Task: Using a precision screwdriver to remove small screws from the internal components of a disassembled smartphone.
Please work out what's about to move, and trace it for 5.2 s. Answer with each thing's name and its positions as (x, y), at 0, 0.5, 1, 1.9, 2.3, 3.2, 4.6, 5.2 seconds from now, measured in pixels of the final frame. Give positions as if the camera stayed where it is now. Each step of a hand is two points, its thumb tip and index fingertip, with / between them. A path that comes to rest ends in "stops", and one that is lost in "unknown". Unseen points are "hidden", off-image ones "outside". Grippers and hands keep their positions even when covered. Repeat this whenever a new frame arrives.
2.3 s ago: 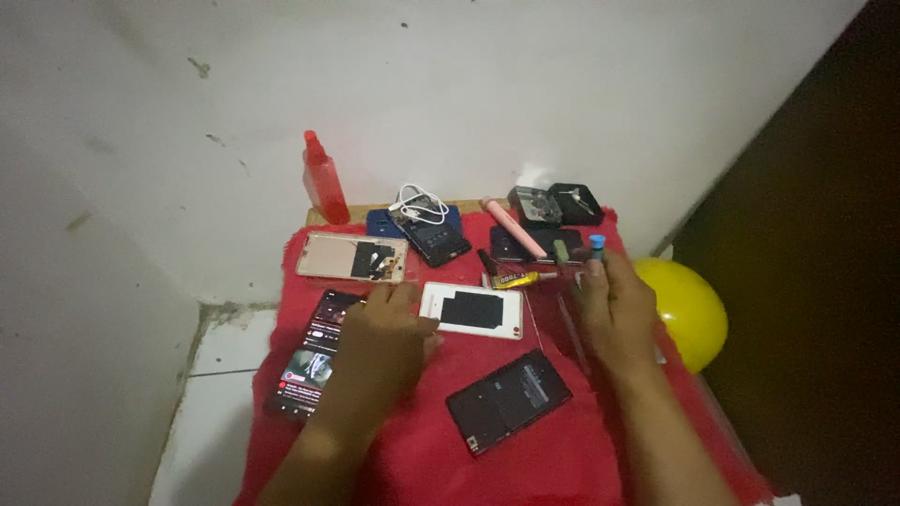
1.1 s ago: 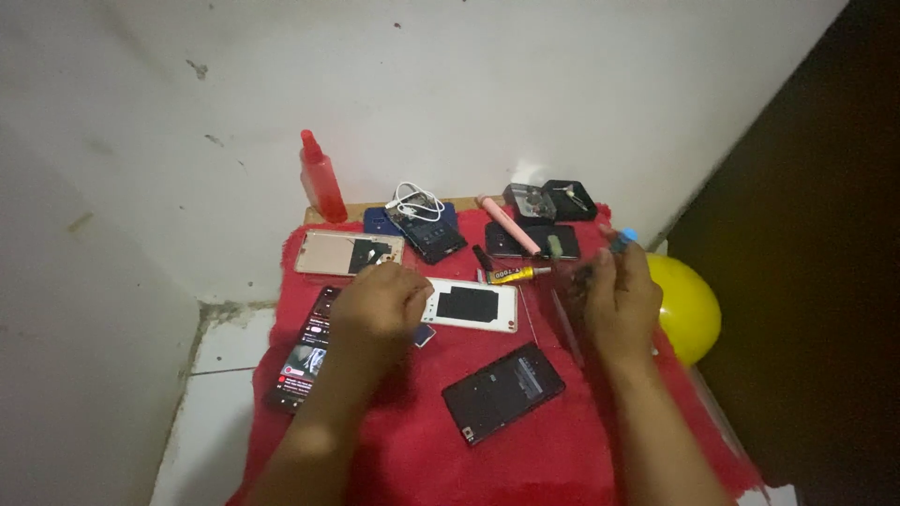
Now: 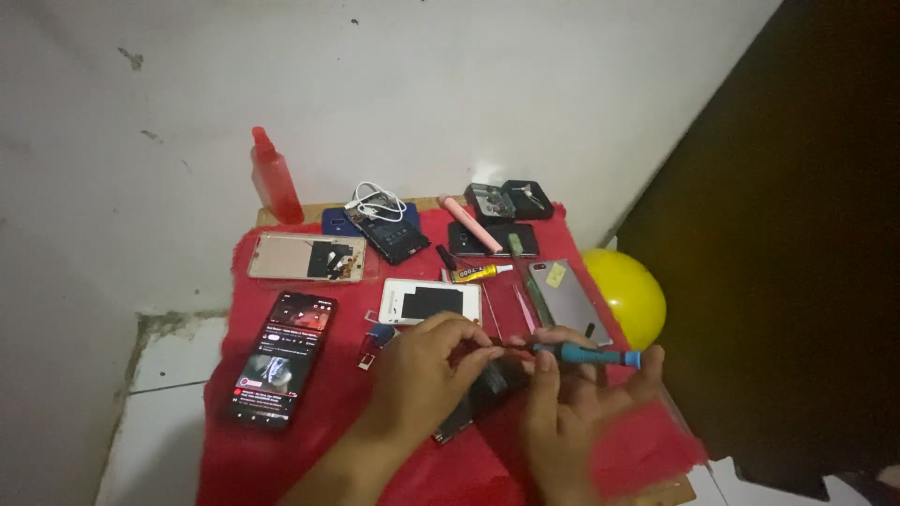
blue precision screwdriver: (579, 354) (572, 354) (569, 355) (560, 351) (574, 348) (638, 384) (559, 396) (557, 398)
black smartphone with back cover removed: (481, 394) (481, 394) (481, 394) (481, 394) (481, 394) (469, 316) (448, 313) (450, 315)
left hand: (497, 349)/(483, 344) (488, 351)/(479, 343) (488, 348)/(479, 342) (484, 349)/(478, 341) (474, 341)/(457, 347) (469, 323)/(472, 296) (402, 306)/(480, 289) (405, 309)/(485, 295)
right hand: (547, 357)/(647, 343) (536, 364)/(625, 340) (536, 359)/(619, 340) (525, 358)/(603, 338) (542, 354)/(624, 336) (618, 384)/(723, 395) (538, 395)/(618, 397) (536, 398)/(618, 402)

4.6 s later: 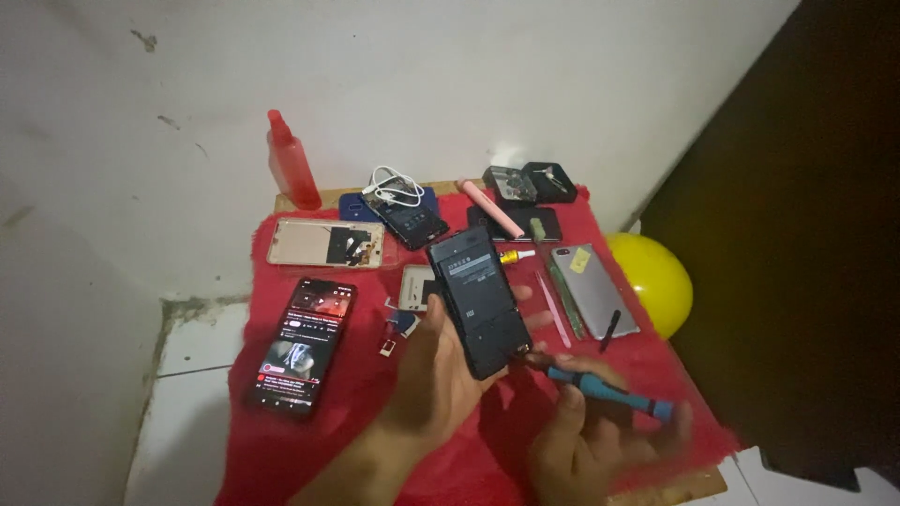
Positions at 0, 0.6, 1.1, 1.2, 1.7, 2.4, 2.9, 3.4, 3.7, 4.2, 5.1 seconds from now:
blue precision screwdriver: (593, 387) (591, 388) (567, 391) (556, 392) (550, 398) (540, 396) (547, 390) (536, 391) (701, 325) (541, 236) (521, 303)
black smartphone with back cover removed: (478, 301) (479, 302) (484, 307) (490, 315) (495, 319) (496, 319) (486, 318) (483, 315) (487, 327) (497, 380) (497, 380)
left hand: (429, 293)/(507, 275) (432, 296)/(512, 281) (442, 304)/(508, 286) (445, 309)/(513, 300) (459, 303)/(524, 315) (462, 304)/(520, 315) (449, 298)/(512, 309) (448, 289)/(511, 315) (494, 308)/(492, 318) (429, 311)/(415, 325) (418, 313)/(407, 310)
right hand: (570, 385)/(658, 389) (568, 388)/(659, 394) (560, 400)/(587, 395) (564, 396)/(588, 419) (559, 411)/(572, 437) (552, 404)/(562, 439) (551, 412)/(560, 383) (530, 409)/(544, 408) (670, 329)/(684, 306) (539, 251)/(549, 256) (516, 315)/(529, 307)

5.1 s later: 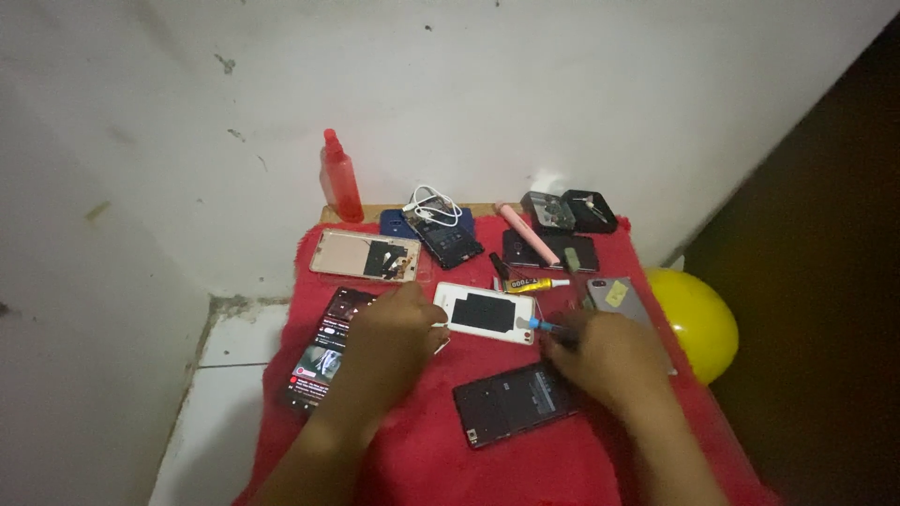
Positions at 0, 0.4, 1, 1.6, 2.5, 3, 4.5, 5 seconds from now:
blue precision screwdriver: (551, 329) (580, 310) (603, 290) (613, 284) (661, 381) (653, 384) (658, 386) (702, 387)
black smartphone with back cover removed: (515, 402) (515, 402) (515, 402) (515, 402) (515, 402) (515, 402) (537, 400) (533, 387)
left hand: (447, 330)/(436, 325) (432, 309)/(428, 309) (427, 327)/(426, 332) (443, 295)/(437, 298) (558, 387)/(547, 378) (564, 388)/(543, 374) (537, 444)/(504, 388) (532, 441)/(505, 401)
right hand: (545, 341)/(559, 334) (582, 327)/(600, 326) (593, 302)/(605, 296) (606, 290)/(612, 296) (622, 386)/(756, 385) (608, 391)/(725, 377) (621, 387)/(718, 380) (668, 386)/(768, 387)

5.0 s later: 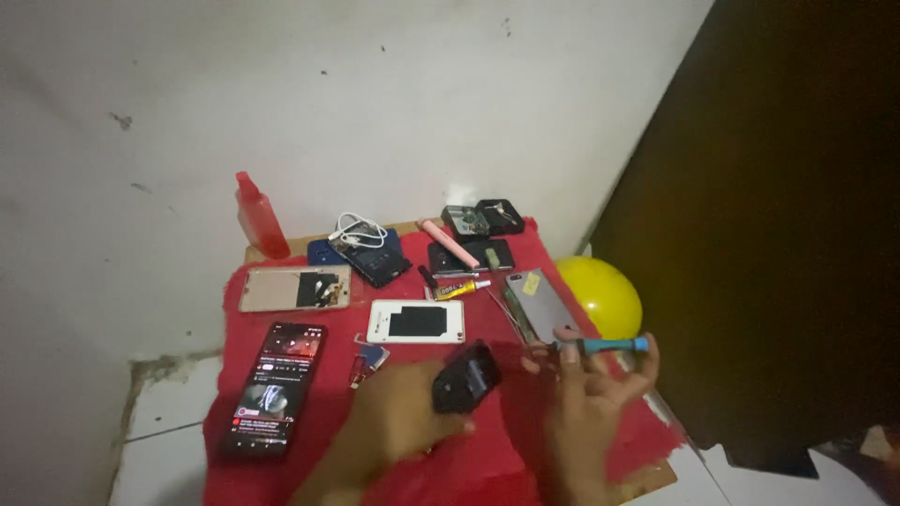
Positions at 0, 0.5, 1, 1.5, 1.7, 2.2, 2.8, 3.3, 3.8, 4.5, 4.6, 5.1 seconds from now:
blue precision screwdriver: (596, 346) (585, 373) (580, 390) (559, 396) (555, 393) (553, 395) (551, 396) (550, 399) (545, 397) (575, 380) stops
black smartphone with back cover removed: (465, 378) (436, 324) (430, 324) stops
left hand: (471, 426)/(445, 397) (441, 338)/(441, 305) (397, 318)/(453, 304) (393, 318)/(457, 305) (394, 319)/(469, 319) (398, 322)/(463, 316) (399, 323)/(454, 307) (396, 321)/(465, 315) (400, 325)/(460, 312) (405, 320)/(451, 304) (406, 321)/(455, 308) (406, 320)/(459, 311)
right hand: (570, 351)/(644, 335) (559, 377)/(638, 367) (559, 387)/(636, 390) (531, 389)/(604, 386) (533, 390)/(608, 387) (532, 392)/(606, 393) (515, 390)/(543, 369) (524, 395)/(592, 400) (520, 396)/(586, 397) (551, 381)/(630, 378) (549, 379)/(631, 375) (541, 385)/(615, 372)

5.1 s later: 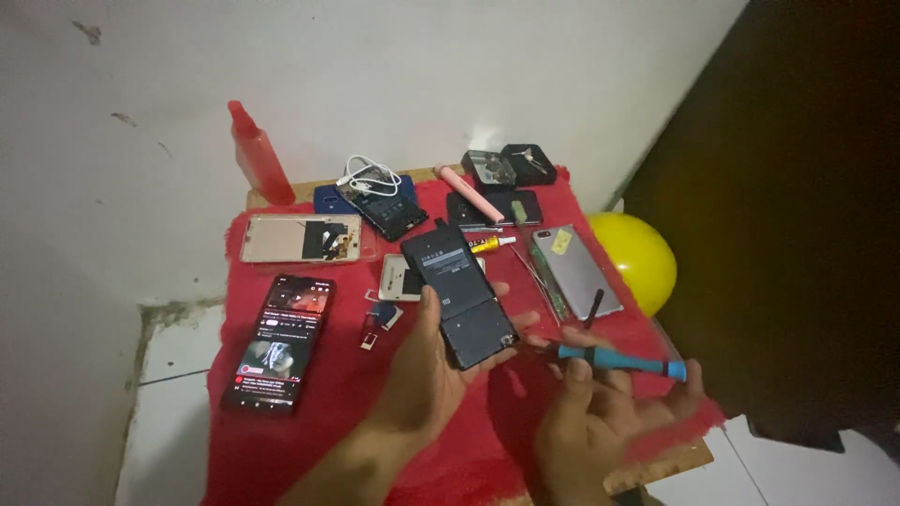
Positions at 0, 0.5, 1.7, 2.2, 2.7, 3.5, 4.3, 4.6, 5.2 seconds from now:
blue precision screwdriver: (613, 360) (609, 363) (554, 390) (545, 392) (534, 389) (540, 384) (528, 383) (539, 391) (587, 208)
black smartphone with back cover removed: (458, 295) (456, 296) (453, 303) (469, 306) (475, 304) (476, 306) (478, 296) (477, 305) (479, 371)
left hand: (427, 282)/(486, 272) (422, 284)/(490, 275) (425, 297)/(485, 277) (437, 295)/(498, 294) (446, 300)/(499, 293) (451, 302)/(503, 294) (458, 298)/(506, 293) (453, 295)/(505, 294) (498, 345)/(466, 346)
right hand: (579, 361)/(673, 352) (574, 357)/(570, 342) (550, 389)/(579, 411) (559, 408)/(574, 418) (547, 407)/(551, 396) (541, 402)/(550, 385) (535, 394)/(536, 398) (533, 402)/(541, 384) (588, 203)/(570, 211)

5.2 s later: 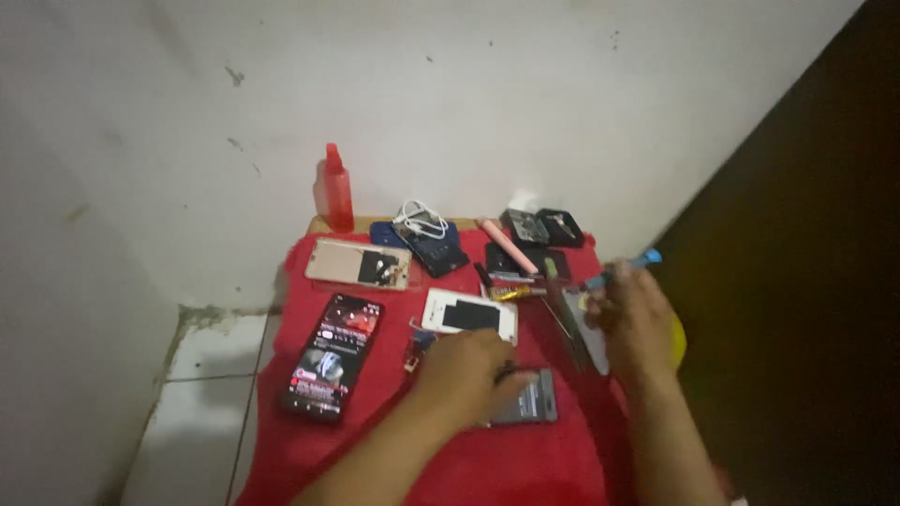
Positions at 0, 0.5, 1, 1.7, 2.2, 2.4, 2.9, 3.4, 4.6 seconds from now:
blue precision screwdriver: (619, 270) (535, 299) (610, 263) (595, 257) (569, 261) (568, 265) (562, 276) (558, 278) (529, 318)
left hand: (530, 379)/(500, 377) (465, 294)/(469, 299) (439, 301)/(439, 297) (439, 294)/(442, 292) (476, 305)/(475, 299) (494, 313)/(492, 303) (493, 309)/(489, 304) (492, 312)/(490, 305) (478, 314)/(469, 287)
right hand: (621, 266)/(603, 271) (534, 299)/(527, 297) (593, 255)/(596, 253) (582, 262)/(581, 250) (540, 279)/(555, 246) (540, 290)/(616, 243) (523, 299)/(614, 253) (525, 300)/(603, 257) (514, 323)/(507, 306)

